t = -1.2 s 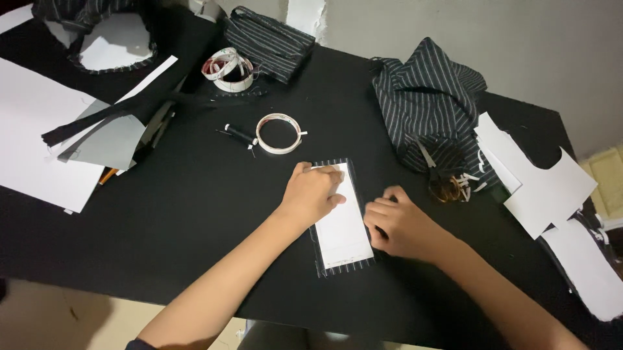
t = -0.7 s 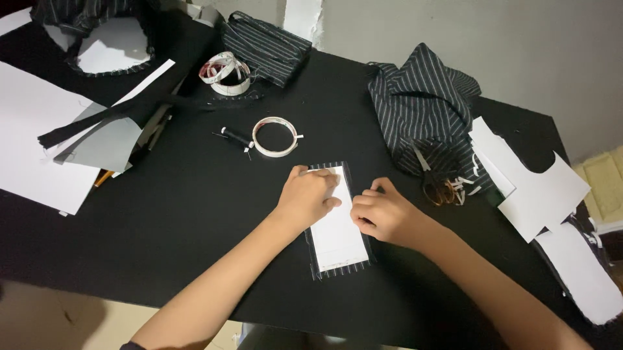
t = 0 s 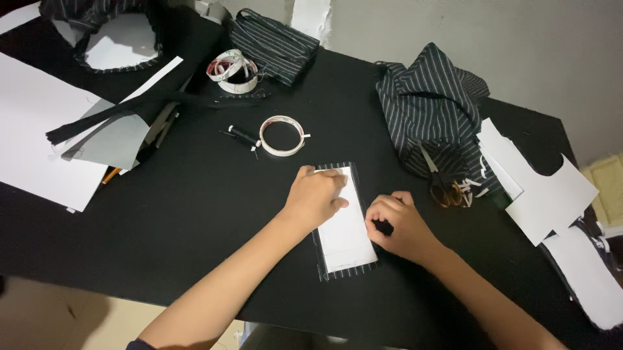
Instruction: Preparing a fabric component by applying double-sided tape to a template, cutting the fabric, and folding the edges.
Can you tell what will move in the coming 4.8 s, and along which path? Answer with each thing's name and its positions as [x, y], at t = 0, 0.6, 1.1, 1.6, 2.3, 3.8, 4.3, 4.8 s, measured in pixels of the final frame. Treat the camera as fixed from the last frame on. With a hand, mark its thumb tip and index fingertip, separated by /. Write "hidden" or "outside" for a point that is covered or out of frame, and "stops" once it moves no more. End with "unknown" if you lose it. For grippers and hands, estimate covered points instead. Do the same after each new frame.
right hand: [368, 223]/[372, 223] [365, 211]/[365, 210] [363, 217]/[367, 223] [367, 226]/[375, 226] [475, 198]/[468, 188] [376, 231]/[386, 232] [370, 224]/[377, 232] [370, 233]/[376, 238]

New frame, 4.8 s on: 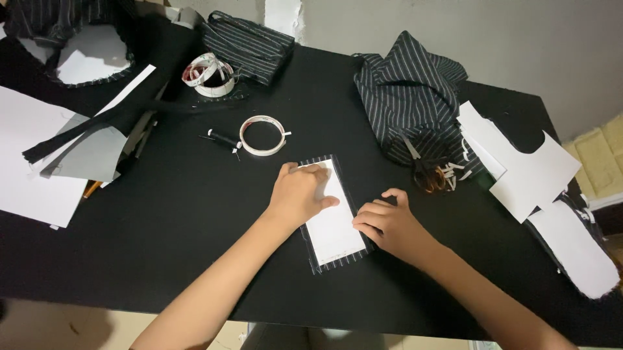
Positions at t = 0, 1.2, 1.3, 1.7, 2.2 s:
right hand: [354, 223]/[361, 228] [453, 182]/[459, 174] [461, 172]/[463, 161] [421, 195]/[415, 190] [360, 213]/[352, 218]

